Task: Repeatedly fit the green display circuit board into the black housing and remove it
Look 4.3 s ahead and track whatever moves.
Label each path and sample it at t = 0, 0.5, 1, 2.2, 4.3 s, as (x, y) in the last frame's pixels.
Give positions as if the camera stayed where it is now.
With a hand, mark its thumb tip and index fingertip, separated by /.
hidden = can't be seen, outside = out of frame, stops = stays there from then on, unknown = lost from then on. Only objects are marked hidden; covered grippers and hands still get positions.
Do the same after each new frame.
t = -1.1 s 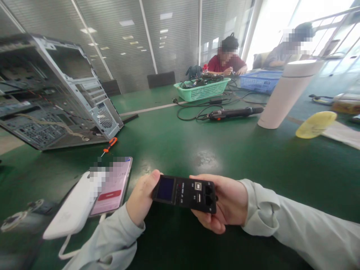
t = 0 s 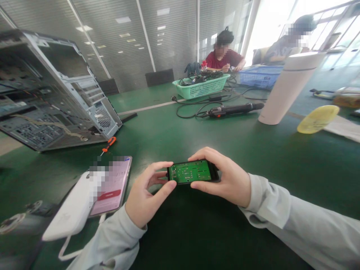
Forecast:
black plastic housing: (193, 173) (193, 176) (200, 177) (211, 152) (344, 150)
green display circuit board: (190, 172) (191, 175) (188, 172) (167, 172) (175, 172)
left hand: (175, 181)/(173, 167) (178, 186)/(174, 176) (174, 180)/(171, 173) (161, 173)/(178, 177) (175, 178)/(170, 169)
right hand: (191, 183)/(190, 164) (193, 185)/(193, 163) (191, 186)/(195, 167) (207, 144)/(207, 139) (261, 168)/(253, 143)

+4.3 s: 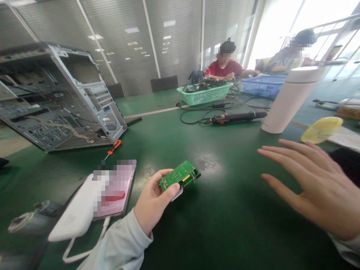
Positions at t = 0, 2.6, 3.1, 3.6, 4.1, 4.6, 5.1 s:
black plastic housing: (346, 160) (346, 160) (300, 163) (276, 165) (198, 179) (205, 198) (198, 167)
green display circuit board: (180, 178) hidden hidden (273, 160) (196, 172) (198, 197) (193, 168)
left hand: (181, 184)/(175, 174) (177, 188)/(184, 177) (177, 188)/(185, 177) (177, 190)/(182, 172) (181, 189)/(176, 162) (171, 183)/(178, 195) (171, 179)/(175, 168)

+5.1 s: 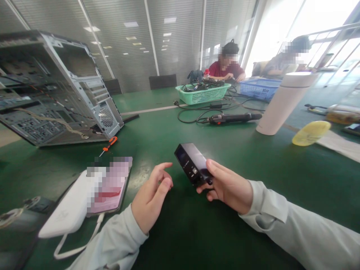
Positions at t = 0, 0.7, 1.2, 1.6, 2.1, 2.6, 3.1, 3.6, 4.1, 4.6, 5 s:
black plastic housing: (194, 165) (194, 175) (195, 180) (198, 181) (199, 185) (199, 176) (208, 163) (202, 166) (278, 153) (297, 156) (331, 162)
green display circuit board: (189, 166) (191, 174) (193, 179) (191, 179) (189, 182) (173, 165) (168, 175) (166, 173) (167, 168) (168, 170) (171, 168)
left hand: (167, 176)/(171, 166) (175, 184)/(173, 170) (176, 184)/(177, 174) (174, 183)/(176, 176) (183, 195)/(179, 172) (163, 166)/(170, 171) (162, 175)/(178, 176) (162, 174)/(176, 174) (163, 172)/(171, 170) (162, 173)/(176, 172) (166, 171)/(176, 172)
right hand: (198, 158)/(197, 170) (203, 182)/(193, 161) (195, 188)/(191, 167) (193, 187)/(190, 169) (191, 191)/(192, 170) (197, 182)/(196, 154) (210, 149)/(208, 160) (202, 160)/(190, 177) (261, 158)/(272, 146) unknown

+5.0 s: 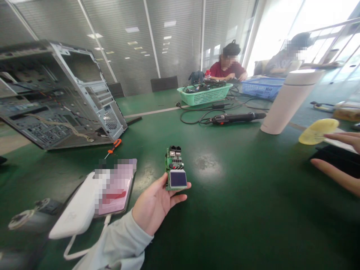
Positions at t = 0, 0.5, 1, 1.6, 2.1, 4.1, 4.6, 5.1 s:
green display circuit board: (175, 169) (180, 174) (191, 189) (206, 177) (213, 175) hidden hidden hidden
left hand: (170, 172)/(180, 173) (183, 184)/(177, 169) (187, 197)/(187, 169) (184, 192)/(175, 159) (181, 187)/(181, 167) (176, 185)/(178, 168) stops

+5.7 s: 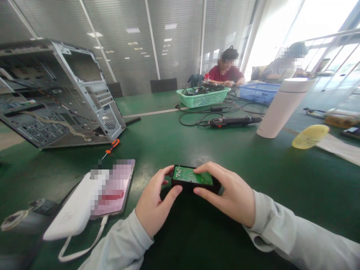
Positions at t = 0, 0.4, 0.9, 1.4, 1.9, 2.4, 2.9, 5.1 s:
black plastic housing: (195, 180) (196, 182) (207, 178) (200, 179) (201, 184) (203, 184) (212, 176) hidden
green display circuit board: (193, 175) (194, 176) (202, 175) (198, 178) (198, 182) (198, 183) (192, 180) (169, 170)
left hand: (178, 184)/(175, 168) (179, 183)/(177, 171) (166, 176)/(178, 176) (182, 189)/(182, 172) (182, 190)/(183, 180) (182, 193)/(184, 176) (183, 191)/(181, 174) (160, 174)/(178, 171)
right hand: (195, 187)/(195, 175) (197, 185)/(197, 178) (205, 167)/(200, 187) (204, 188)/(198, 168) (200, 194)/(197, 173) (198, 193)/(198, 173) (201, 185)/(200, 156) unknown

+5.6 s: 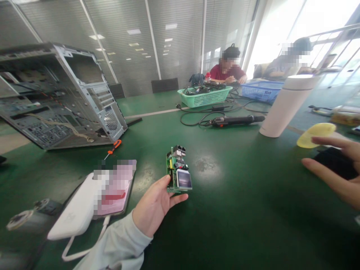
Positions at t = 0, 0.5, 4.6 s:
black plastic housing: (335, 162) (335, 162) (287, 162)
green display circuit board: (179, 170) (188, 195) (285, 157)
left hand: (173, 175)/(181, 174) (184, 203)/(186, 185) (167, 181)/(175, 172)

